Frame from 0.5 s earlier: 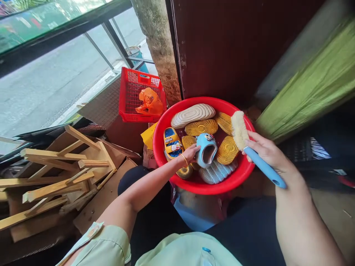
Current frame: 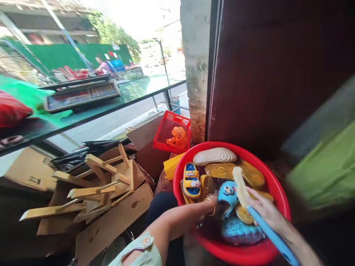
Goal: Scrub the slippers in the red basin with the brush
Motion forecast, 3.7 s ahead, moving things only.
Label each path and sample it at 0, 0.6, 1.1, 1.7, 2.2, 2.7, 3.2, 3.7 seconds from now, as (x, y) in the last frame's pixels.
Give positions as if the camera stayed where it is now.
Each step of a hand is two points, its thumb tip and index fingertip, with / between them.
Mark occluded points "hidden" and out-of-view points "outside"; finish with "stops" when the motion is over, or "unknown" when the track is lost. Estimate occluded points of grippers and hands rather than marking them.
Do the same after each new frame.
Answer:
scrub brush with blue handle: (256, 214) (258, 198) (258, 188) (249, 220) (235, 215) (258, 230) (243, 196) (238, 212)
light blue clog slipper: (226, 189) (227, 178) (234, 184) (213, 171) (226, 183) (221, 173) (225, 184) (224, 195)
right hand: (244, 199)/(241, 189) (256, 197)/(259, 183) (254, 195)/(255, 180) (240, 208)/(233, 195) (231, 199)/(225, 196) (243, 219)/(235, 208) (242, 199)/(239, 186) (238, 215)/(231, 201)

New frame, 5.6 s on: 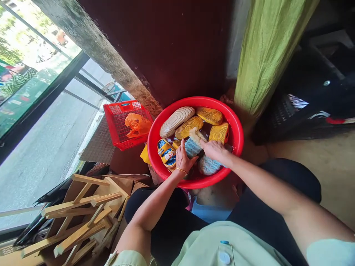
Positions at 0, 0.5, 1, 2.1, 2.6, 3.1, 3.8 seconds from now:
scrub brush with blue handle: (206, 146) (211, 146) (210, 142) (204, 132) (197, 151) (197, 152) (206, 155)
yellow and blue cartoon sandal: (167, 153) (167, 153) (167, 153) (183, 144) (183, 143) (182, 142) (183, 140)
left hand: (196, 156)/(183, 139) (199, 165)/(200, 151) (203, 157)/(203, 145) (183, 139)/(183, 139) unknown
right hand: (206, 152)/(200, 145) (207, 148)/(207, 139) (205, 142)/(202, 134) (201, 136)/(199, 124) (196, 154)/(191, 146) (198, 155)/(191, 148) (212, 156)/(201, 150)

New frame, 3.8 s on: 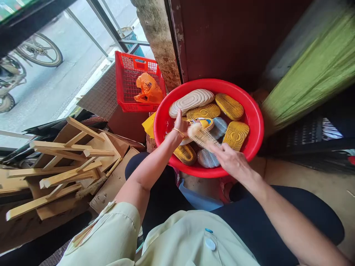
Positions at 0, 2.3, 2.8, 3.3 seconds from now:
scrub brush with blue handle: (215, 149) (225, 141) (226, 137) (228, 132)
yellow and blue cartoon sandal: (200, 126) hidden (199, 136) hidden
right hand: (222, 153)/(211, 142) (225, 144)/(219, 137) unknown

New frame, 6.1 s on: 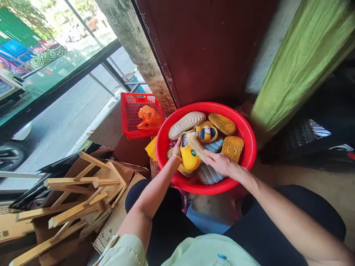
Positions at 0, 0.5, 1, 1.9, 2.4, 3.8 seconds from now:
scrub brush with blue handle: (207, 157) (216, 145) (211, 158) (218, 140) (201, 165) (218, 152)
yellow and blue cartoon sandal: (181, 164) (181, 164) (181, 164) (181, 164) (181, 164) (189, 158)
yellow clog slipper: hidden (203, 158) (198, 150) (188, 142) (182, 137) (224, 148)
right hand: (206, 160)/(201, 152) (212, 147)/(210, 140) (202, 159)/(205, 149) (215, 145)/(212, 137) (209, 171)/(198, 161) (214, 155)/(211, 145)

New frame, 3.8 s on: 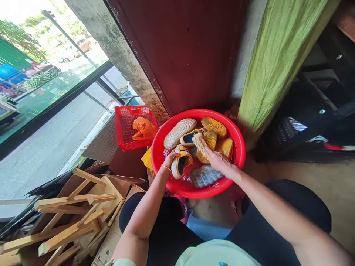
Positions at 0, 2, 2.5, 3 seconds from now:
scrub brush with blue handle: (211, 154) (215, 144) (218, 147) (207, 158)
yellow and blue cartoon sandal: (181, 162) (192, 156) (191, 146) (186, 160)
left hand: (181, 155)/(183, 148) (185, 147)/(189, 145) (192, 157)/(190, 148) (205, 183)/(203, 172)
right hand: (207, 158)/(204, 149) (211, 145)/(209, 138) (213, 144)/(212, 138) (205, 161)/(201, 155)

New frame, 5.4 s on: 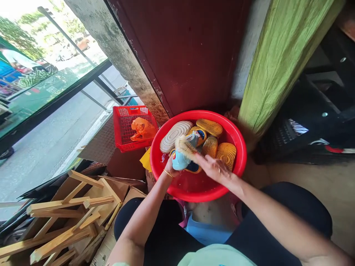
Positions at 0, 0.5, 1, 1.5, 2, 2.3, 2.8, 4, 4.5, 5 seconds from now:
scrub brush with blue handle: (201, 160) (215, 168) (205, 175) (210, 186) (206, 178) (208, 185) (235, 162) (221, 162) (220, 166) (228, 165)
light blue clog slipper: (181, 159) (182, 160) (189, 165) (186, 165) (190, 168) (188, 166) (188, 153) (195, 161) (197, 167) (194, 169)
yellow and blue cartoon sandal: (195, 137) (195, 137) (195, 137) (195, 137) (195, 137) (195, 137) (195, 137) (195, 137) (195, 137) (190, 143)
left hand: (178, 153)/(183, 155) (171, 146)/(178, 151) (185, 151)/(185, 149) (177, 149)/(176, 147) (191, 157)/(183, 151) (189, 156)/(182, 151) (190, 154)/(180, 143) (200, 162)/(196, 149) (204, 170)/(203, 158) (187, 156)/(184, 147)
right hand: (205, 162)/(197, 153) (214, 169)/(207, 164) (199, 173)/(194, 168) (203, 183)/(199, 184) (198, 172)/(195, 173) (202, 185)/(204, 191) (227, 160)/(221, 154) (220, 166)/(214, 157) (222, 171)/(216, 168) (225, 165)/(220, 158)

